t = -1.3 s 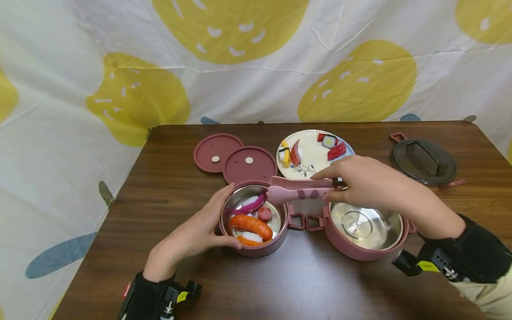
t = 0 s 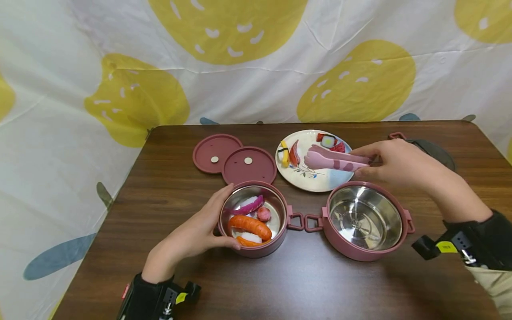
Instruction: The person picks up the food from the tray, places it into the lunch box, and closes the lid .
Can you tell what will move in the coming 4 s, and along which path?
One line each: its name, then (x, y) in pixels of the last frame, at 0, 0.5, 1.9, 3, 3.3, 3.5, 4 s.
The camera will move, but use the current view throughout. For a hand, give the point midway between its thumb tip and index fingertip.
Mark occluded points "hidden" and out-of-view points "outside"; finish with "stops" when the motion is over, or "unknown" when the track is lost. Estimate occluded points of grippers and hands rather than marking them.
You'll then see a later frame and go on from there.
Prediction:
pink tongs: (356, 162) (369, 155) (390, 145) (373, 137) (373, 137) stops
right hand: (341, 166) (352, 158) (372, 146) (358, 132) (357, 131) (361, 130) (363, 128)

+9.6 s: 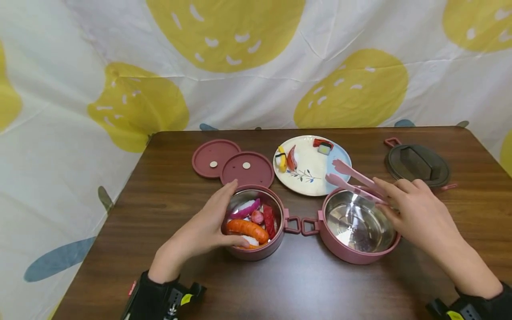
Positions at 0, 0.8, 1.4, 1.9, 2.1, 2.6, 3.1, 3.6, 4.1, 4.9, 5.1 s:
pink tongs: (372, 189) (375, 193) (383, 165) (373, 151) (371, 152) (367, 152) (373, 151) (385, 170) (406, 209) (395, 223) (393, 222)
sushi roll with green center: (324, 149) (324, 149) (324, 149) (324, 149) (324, 149) (322, 151) (324, 148) (329, 169) (354, 224) (346, 239) (345, 237)
left hand: (243, 207) (332, 212) stops
right hand: (363, 191) (364, 193) (370, 167) (358, 151) (353, 152) (351, 153) (357, 151) (370, 169) (394, 202) (382, 219) (381, 218)

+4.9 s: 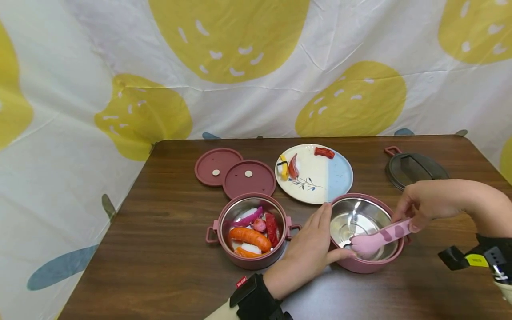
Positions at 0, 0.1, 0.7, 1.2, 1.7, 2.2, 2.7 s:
pink tongs: (398, 230) (396, 230) (396, 224) (395, 220) (394, 218) (391, 197) (384, 158)
right hand: (385, 226) (384, 226) (384, 220) (383, 217) (381, 214) (379, 194) (367, 158)

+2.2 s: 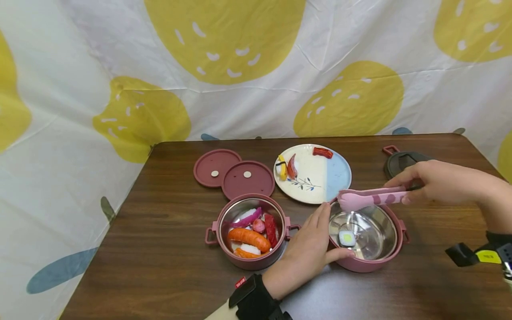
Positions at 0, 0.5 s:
pink tongs: (390, 196) (382, 157)
right hand: (377, 194) (365, 157)

